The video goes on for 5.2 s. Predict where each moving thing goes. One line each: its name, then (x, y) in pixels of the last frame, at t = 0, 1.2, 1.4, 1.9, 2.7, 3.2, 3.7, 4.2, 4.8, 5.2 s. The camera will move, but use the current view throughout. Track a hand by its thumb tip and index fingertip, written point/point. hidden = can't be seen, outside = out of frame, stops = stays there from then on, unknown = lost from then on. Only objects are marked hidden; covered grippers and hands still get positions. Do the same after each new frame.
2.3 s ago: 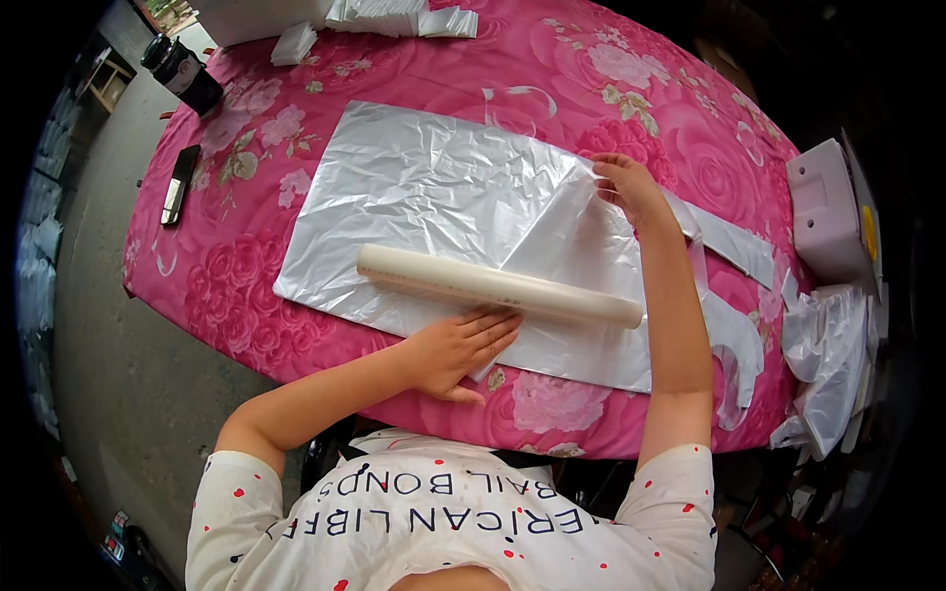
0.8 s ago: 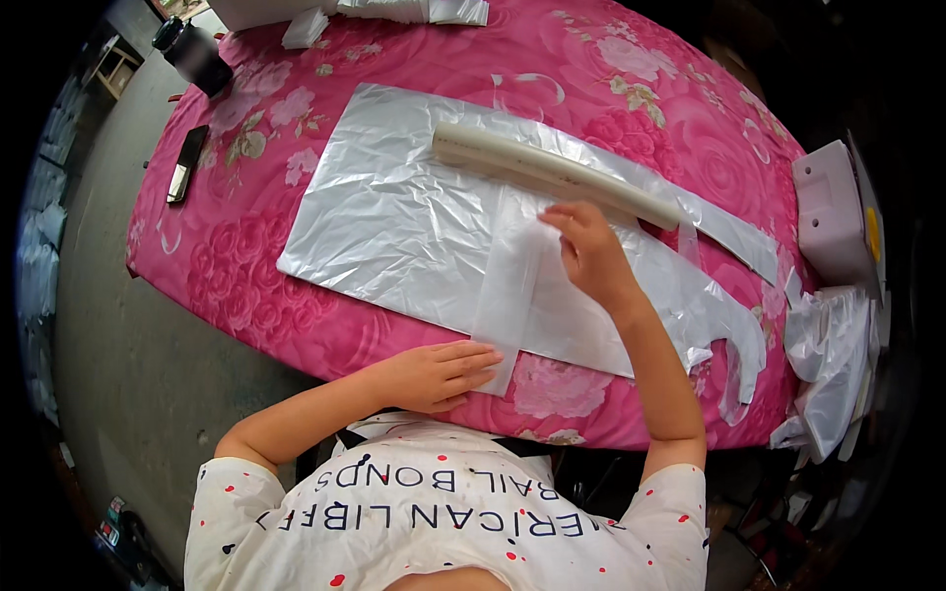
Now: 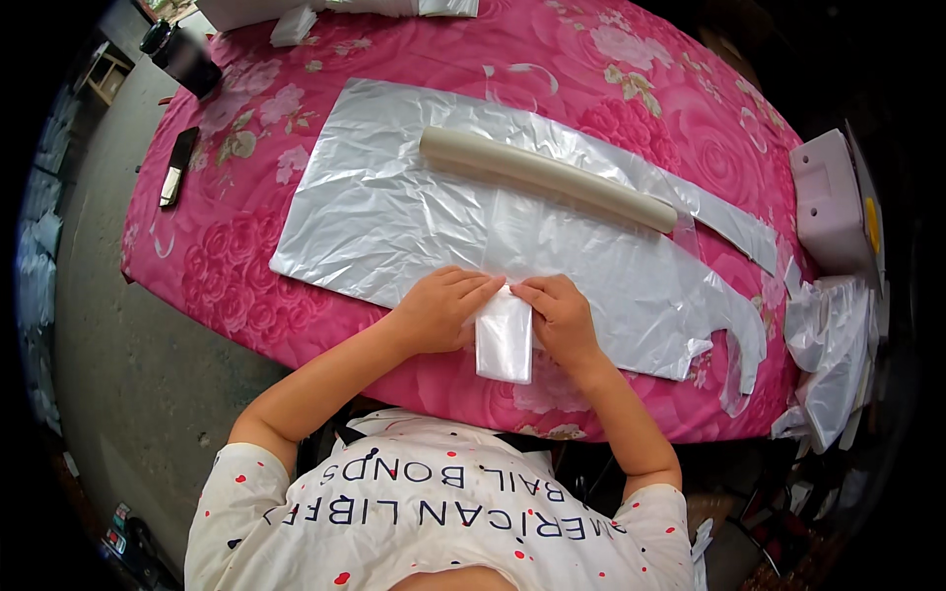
cream plastic tube: (550, 176) (550, 176) (550, 176) (550, 176) (550, 176) (550, 176) (550, 176) (557, 232) (738, 308) (545, 287)
thin white plastic apron: (506, 303) (506, 290) (510, 279) (508, 252) (489, 253) (371, 366) (544, 95) stops
left hand: (481, 315)/(504, 281) (478, 314)/(503, 288) (484, 310)/(495, 276) (501, 260)/(481, 197) (417, 380)/(431, 375) (366, 416)/(370, 416) (391, 381)/(395, 350) (441, 350)/(452, 317) (483, 369)/(498, 339) (541, 322)/(535, 250)
right hand: (530, 302)/(517, 288) (533, 302)/(513, 287) (530, 293)/(524, 282) (525, 255)/(531, 274) (448, 275)/(459, 222) (370, 395)/(353, 374) (566, 88)/(572, 86) (579, 292)/(597, 250) (731, 310)/(739, 303) (554, 317)/(570, 286)

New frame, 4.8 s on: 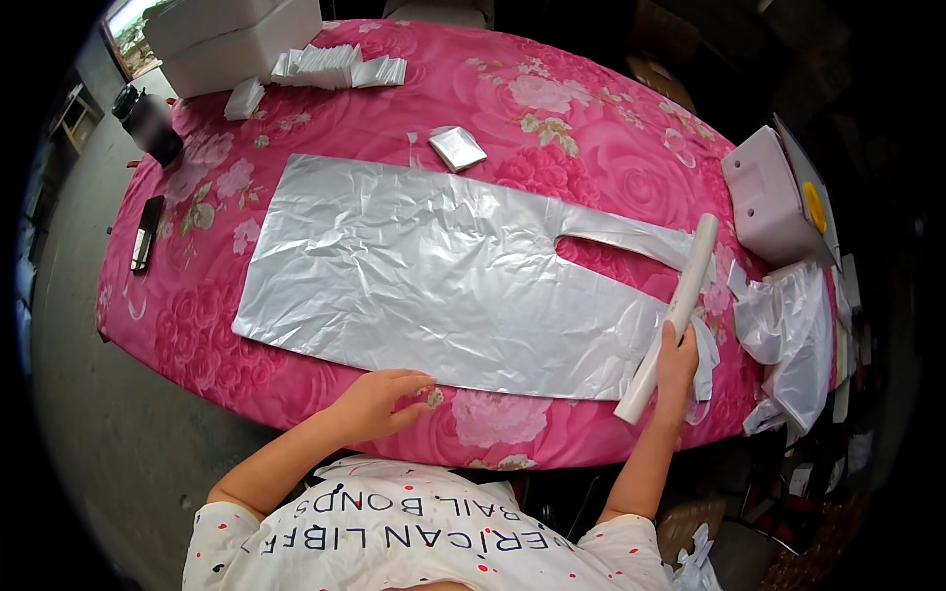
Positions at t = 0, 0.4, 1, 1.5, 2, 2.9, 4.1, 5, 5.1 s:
cream plastic tube: (673, 321) (472, 331) (502, 339) (507, 344) (518, 337) (512, 337) (523, 341) stops
thin white plastic apron: (451, 284) (451, 284) (461, 281) (476, 308) (434, 292) (468, 297) (463, 276) stops
left hand: (424, 411)/(435, 384) (473, 364)/(459, 299) (517, 389)/(531, 336) (463, 325)/(465, 328) (318, 283)/(315, 289) (329, 261)/(312, 270) (502, 346)/(510, 302) stops
right hand: (667, 324)/(676, 315) (485, 358)/(498, 328) (685, 344)/(691, 339) (470, 418)/(492, 388) (498, 431)/(528, 425) (701, 343)/(700, 343) (536, 264)/(536, 272) (724, 253)/(724, 241) (736, 255)/(739, 241)

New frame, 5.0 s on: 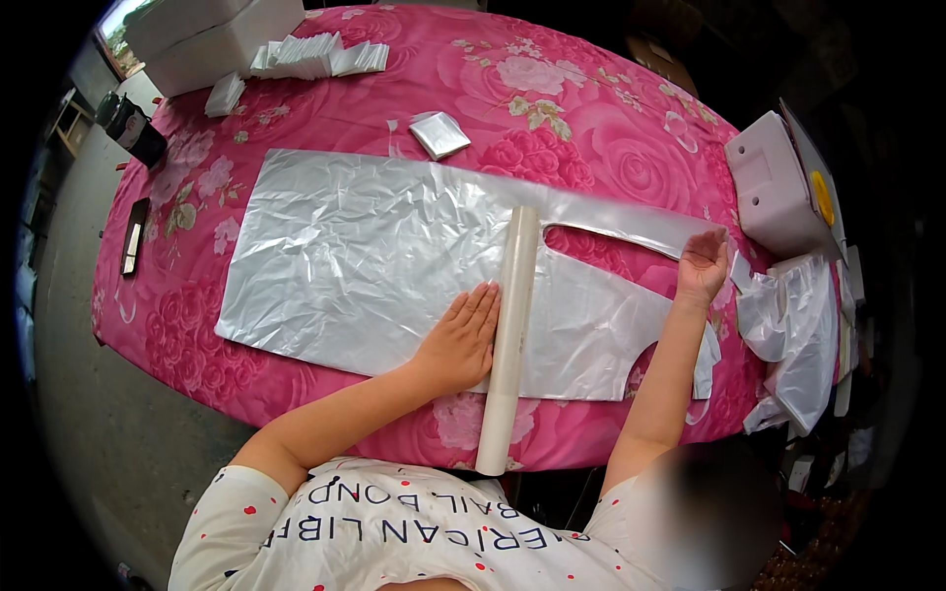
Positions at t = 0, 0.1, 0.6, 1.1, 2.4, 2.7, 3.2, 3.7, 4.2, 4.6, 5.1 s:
cream plastic tube: (511, 337) (511, 337) (511, 337) (505, 343) (293, 299) (258, 281) (273, 292) (319, 281) (321, 293) (345, 351) (341, 403)
thin white plastic apron: (458, 266) (458, 266) (428, 253) (393, 257) (295, 255) (262, 241) (277, 231) (328, 229) (328, 248) (367, 308) (368, 351)
left hand: (489, 345)/(497, 298) (490, 344)/(499, 299) (500, 343)/(506, 299) (484, 293)/(480, 251) (219, 375)/(232, 361) (277, 384)/(229, 346) (247, 387)/(306, 371) (309, 373)/(330, 376) (325, 412)/(349, 391) (319, 389)/(340, 413) (324, 448)/(331, 452)
right hand: (726, 245)/(725, 231) (738, 247)/(742, 232) (314, 229)/(305, 205) (479, 323)/(483, 282) (285, 321)/(266, 282) (235, 272)/(238, 223) (248, 249)/(273, 227) (281, 294)/(306, 256) (287, 305)/(309, 267) (357, 274)/(368, 259) (409, 247)/(413, 255)

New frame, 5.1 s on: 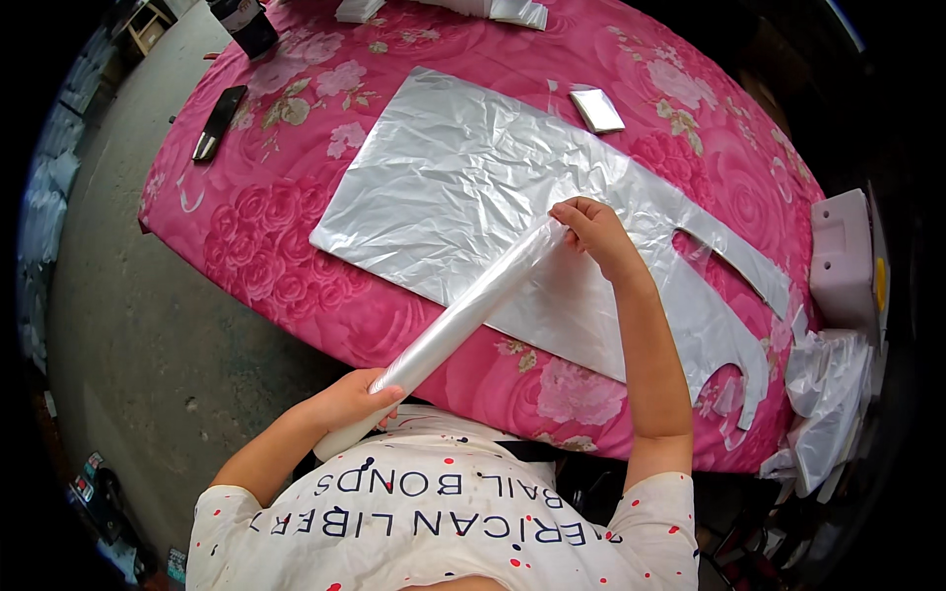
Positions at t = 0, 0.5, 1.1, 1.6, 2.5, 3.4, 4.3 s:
cream plastic tube: (432, 347) (424, 350) (487, 313) (525, 286) (696, 266) (584, 188) (584, 188)
thin white plastic apron: (480, 300) (497, 279) (548, 252) (555, 245) (548, 256) (529, 283) (530, 299)
left hand: (403, 392)/(404, 397) (397, 407)/(397, 395) (445, 332)/(462, 290) (485, 385)/(521, 322) (496, 387)/(531, 317) (469, 391)/(489, 373) (489, 337)/(526, 276)
right hand: (556, 207)/(552, 215) (583, 205)/(582, 207) (618, 185)/(616, 187) (605, 185)/(601, 184) (690, 293)/(714, 264) (555, 293)/(540, 268) (545, 310)/(543, 290)

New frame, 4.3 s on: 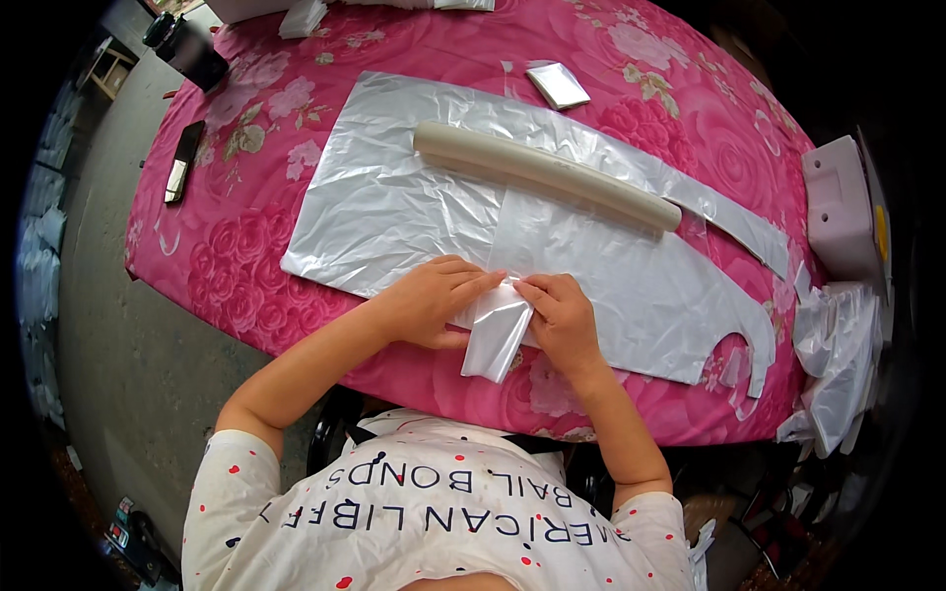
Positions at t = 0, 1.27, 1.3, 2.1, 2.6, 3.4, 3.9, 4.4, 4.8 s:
thin white plastic apron: (510, 295) (527, 243) (528, 248) (520, 241) (528, 247) (514, 236) (374, 370) (466, 178) (569, 89)
left hand: (473, 339)/(502, 272) (492, 269)/(514, 249) (492, 276)/(514, 258) (501, 250)/(465, 194) (545, 283)/(532, 206) (415, 387)/(425, 395) (372, 402)/(383, 405) (375, 377)/(380, 358) (402, 385)/(413, 370)
right hand: (528, 304)/(522, 284) (548, 264)/(535, 240) (548, 266)/(534, 244) (542, 241)/(544, 264) (541, 243)/(544, 264) (464, 255)/(484, 204) (345, 412)/(337, 357) (487, 180)/(488, 176) (573, 100)/(588, 89)

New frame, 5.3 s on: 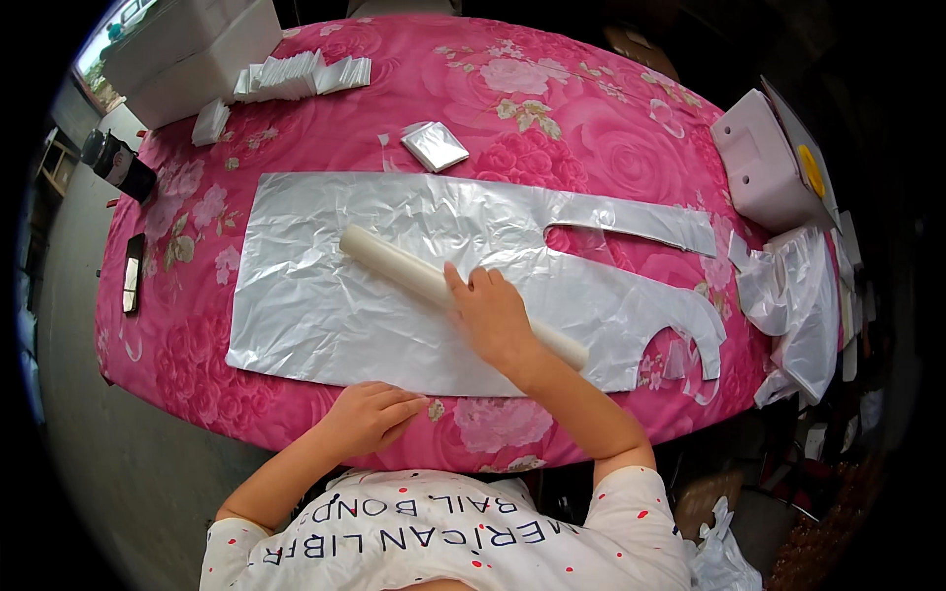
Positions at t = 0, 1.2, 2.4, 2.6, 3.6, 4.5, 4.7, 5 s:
cream plastic tube: (461, 297) (499, 340) (524, 313) (522, 316) (522, 316) (532, 320) (527, 323) (524, 322)
thin white plastic apron: (436, 307) (436, 307) (471, 277) (473, 281) (472, 304) (443, 285) (444, 281) (451, 278)
left hand: (411, 419)/(425, 406) (502, 369)/(495, 300) (541, 344)/(542, 288) (562, 343)/(559, 294) (463, 321)/(465, 323) (508, 341)/(513, 297) stops
right hand: (463, 309)/(456, 266) (562, 313)/(574, 284) (691, 328)/(698, 331) (655, 324)/(659, 326) (464, 422)/(479, 393) (510, 440)/(531, 438) (513, 414)/(538, 413) (547, 242)/(534, 256)

